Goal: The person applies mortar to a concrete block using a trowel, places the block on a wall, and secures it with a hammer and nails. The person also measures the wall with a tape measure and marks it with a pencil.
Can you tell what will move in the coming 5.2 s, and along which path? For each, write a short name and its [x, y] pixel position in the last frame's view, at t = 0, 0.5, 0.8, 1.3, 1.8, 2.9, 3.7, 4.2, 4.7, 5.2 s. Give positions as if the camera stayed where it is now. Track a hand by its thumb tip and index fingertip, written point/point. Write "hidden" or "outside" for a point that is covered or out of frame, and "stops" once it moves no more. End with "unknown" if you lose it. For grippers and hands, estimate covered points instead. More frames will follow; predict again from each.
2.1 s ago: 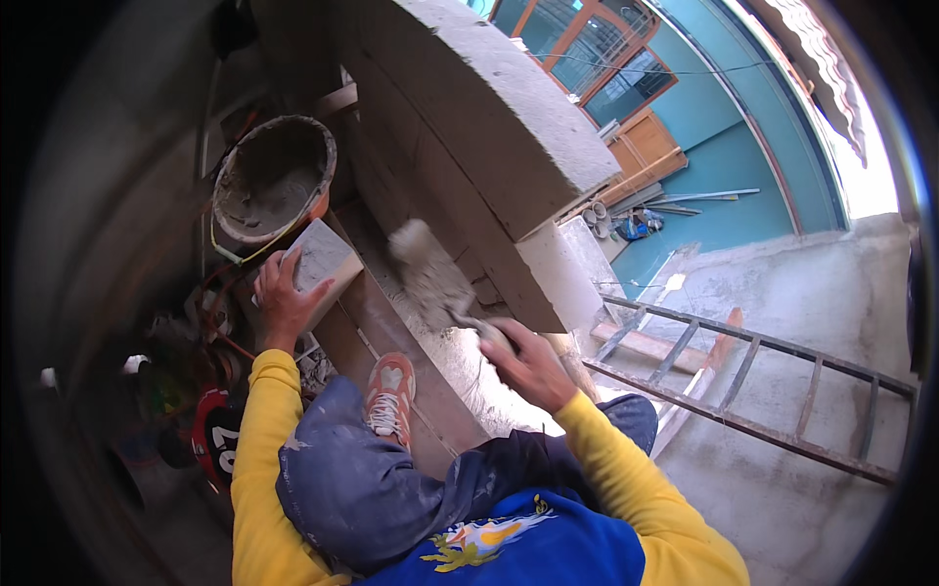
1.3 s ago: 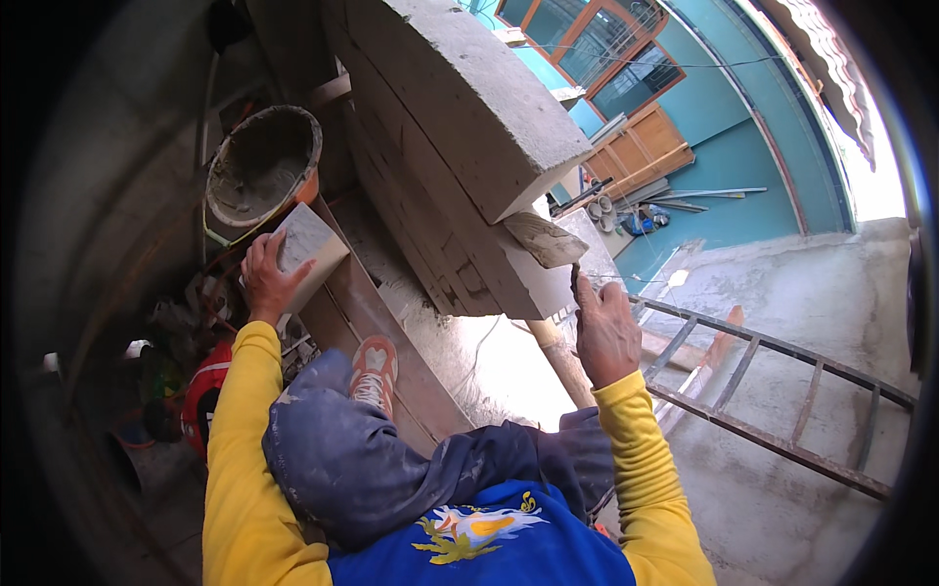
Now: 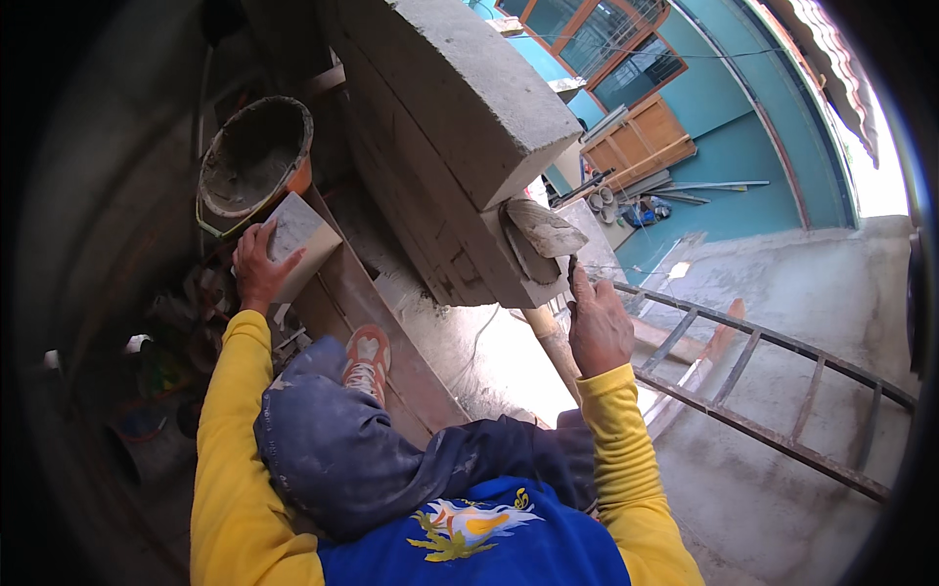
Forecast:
steel trowel with wooden handle: [558, 239] [584, 332] [558, 350] [535, 335] [475, 302] [337, 158] [247, 185] [262, 183] [328, 254] [295, 201]
light gray concrete block: [301, 243] [301, 243] [301, 243] [301, 243] [301, 243] [293, 247] [249, 339] [276, 293] hidden hidden
left hand: [297, 251]/[271, 220] [294, 250]/[270, 219] [288, 252]/[264, 220] [292, 250]/[268, 219] [292, 253]/[267, 222] [316, 269]/[267, 221] [217, 363]/[214, 351] [237, 334]/[249, 312] unknown
right hand: [583, 307]/[585, 270] [582, 387]/[598, 359] [551, 392]/[566, 370] [525, 392]/[542, 360] [476, 363]/[492, 326] [358, 206]/[364, 180] [259, 173]/[278, 173] [304, 217]/[303, 199] [364, 263]/[351, 246] [335, 200]/[321, 186]

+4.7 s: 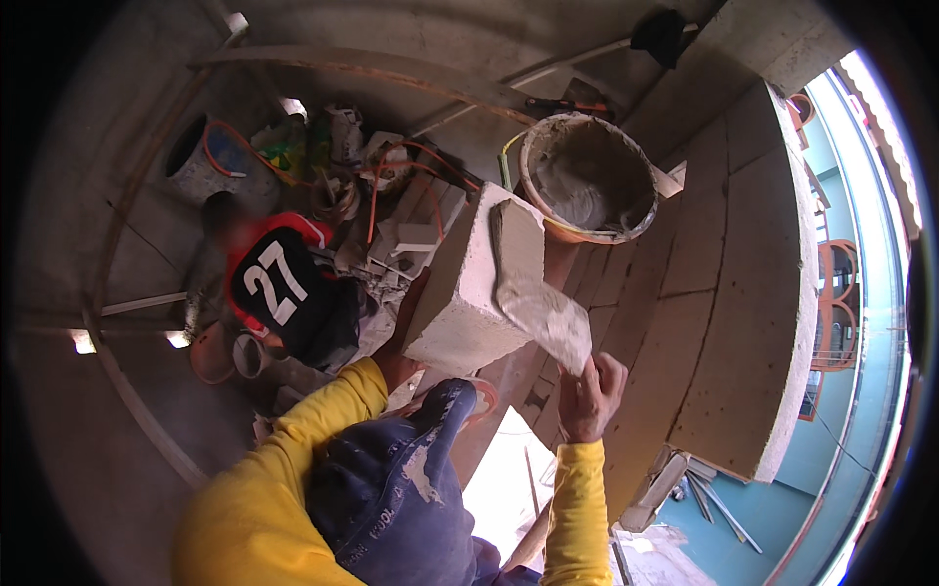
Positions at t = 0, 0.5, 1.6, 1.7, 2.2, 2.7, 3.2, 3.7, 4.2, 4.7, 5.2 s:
steel trowel with wooden handle: [560, 331] [602, 274] [566, 372] [567, 361] [599, 284] [604, 281] [580, 191] [593, 195] [551, 266] [559, 209] [545, 297]
right hand: [571, 370]/[586, 354] [623, 317]/[634, 299] [572, 421]/[586, 398] [574, 417]/[589, 393] [578, 346]/[600, 321] [606, 326]/[619, 305] [597, 212]/[605, 209] [617, 216]/[620, 233] [560, 317]/[574, 294] [585, 280]/[591, 241] [571, 370]/[579, 332]

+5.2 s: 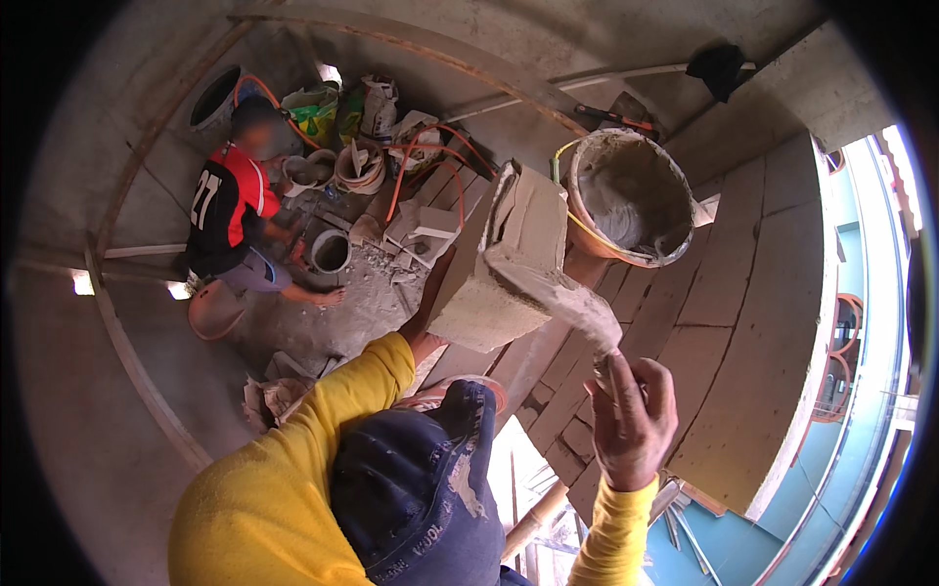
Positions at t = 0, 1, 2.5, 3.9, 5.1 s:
steel trowel with wooden handle: [581, 312] [659, 228] [614, 175] stops
light gray concrete block: hidden [463, 244] [652, 477] [679, 545] [684, 547]
right hand: [595, 389]/[613, 354] [637, 282]/[656, 269] [590, 556]/outside [657, 585]/outside [629, 583]/[647, 580]

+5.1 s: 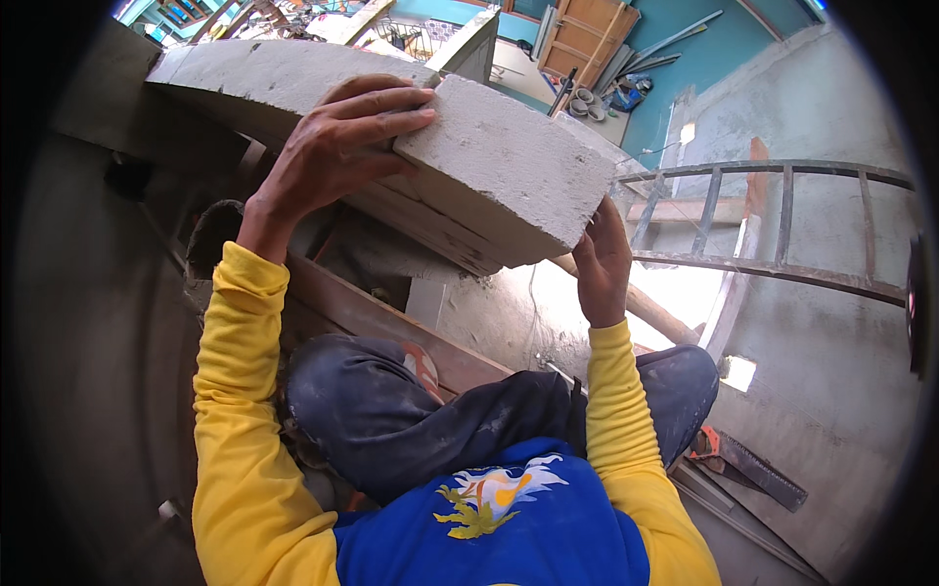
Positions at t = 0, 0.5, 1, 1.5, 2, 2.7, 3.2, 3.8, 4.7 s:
light gray concrete block: [502, 168] [506, 172] [527, 168] [524, 155] [520, 149] [517, 144] [521, 136] [518, 130] [501, 116]
left hand: [389, 160]/[433, 115] [395, 164]/[432, 120] [478, 221]/[534, 152] [465, 222]/[517, 184] [454, 223]/[506, 199] [445, 218]/[497, 202] [452, 222]/[501, 202] [453, 215]/[512, 186] [451, 264]/[507, 200]
right hand: [572, 232]/[594, 185] [578, 228]/[593, 181] [638, 213]/[625, 184] [646, 214]/[630, 234] [632, 231]/[621, 253] [664, 263]/[652, 282] [654, 255]/[642, 276] [627, 230]/[617, 235] [583, 237]/[593, 243]

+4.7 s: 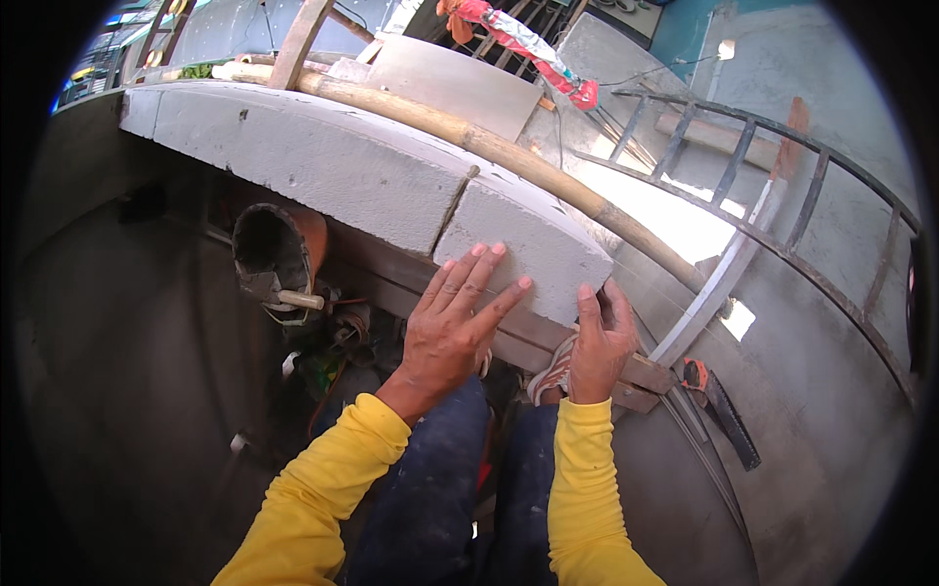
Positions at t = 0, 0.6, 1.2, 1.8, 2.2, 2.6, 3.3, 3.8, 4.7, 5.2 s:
steel trowel with wooden handle: [271, 290] [271, 290] [271, 290] [271, 290] [271, 290] [263, 288] [454, 264] [444, 289] [585, 215] [535, 186]
left hand: [486, 317]/[528, 280] [480, 312]/[525, 278] [451, 302]/[511, 264] [478, 337]/[492, 291] [465, 482]/[438, 450] [448, 463]/[428, 440] [447, 460]/[429, 441] [454, 462]/[433, 443] stops
right hand: [586, 290]/[596, 279] [630, 256]/[618, 270] [563, 387]/[570, 380] [533, 455]/[550, 425] [538, 407]/[544, 392] [296, 306]/[292, 286] [474, 312]/[493, 286] [522, 383]/[548, 333] [607, 211]/[615, 210] [595, 194]/[595, 180]

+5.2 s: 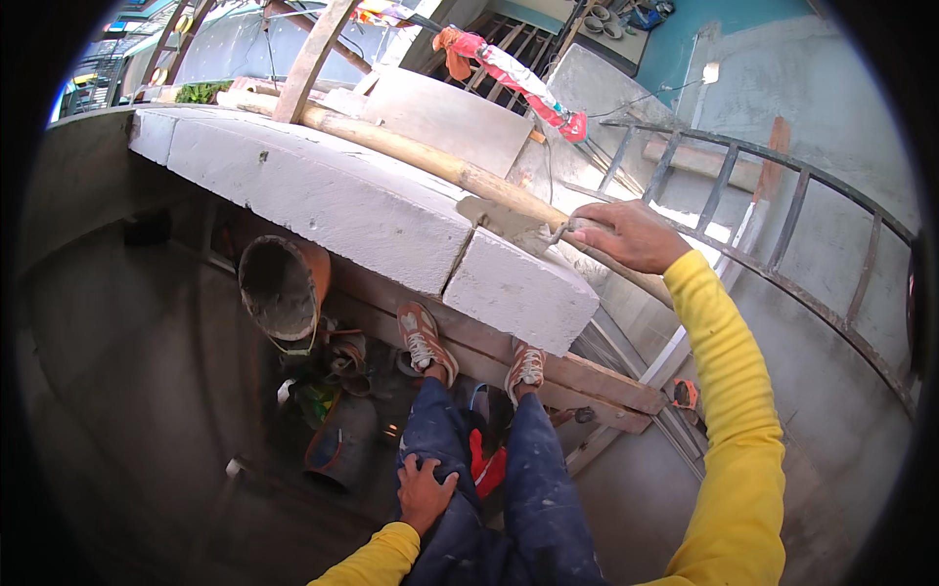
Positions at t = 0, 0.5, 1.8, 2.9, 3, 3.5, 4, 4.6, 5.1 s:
steel trowel with wooden handle: [525, 231] [448, 265] [314, 249] [268, 279] stops
left hand: [456, 478]/[437, 464] [462, 472]/[442, 458] [436, 473]/[424, 460] [448, 458]/[436, 449] [455, 452]/[437, 443] [425, 424]/[423, 416] [378, 408]/[371, 401] [296, 373]/[306, 370] [332, 385]/[341, 385]
right hand: [579, 235]/[579, 220] [542, 345]/[553, 301] [344, 257]/[366, 235] [449, 385]/[450, 353] [535, 437]/[547, 402] [542, 457]/[562, 425] [516, 450]/[542, 433] [356, 347]/[371, 342] [441, 404]/[456, 391]

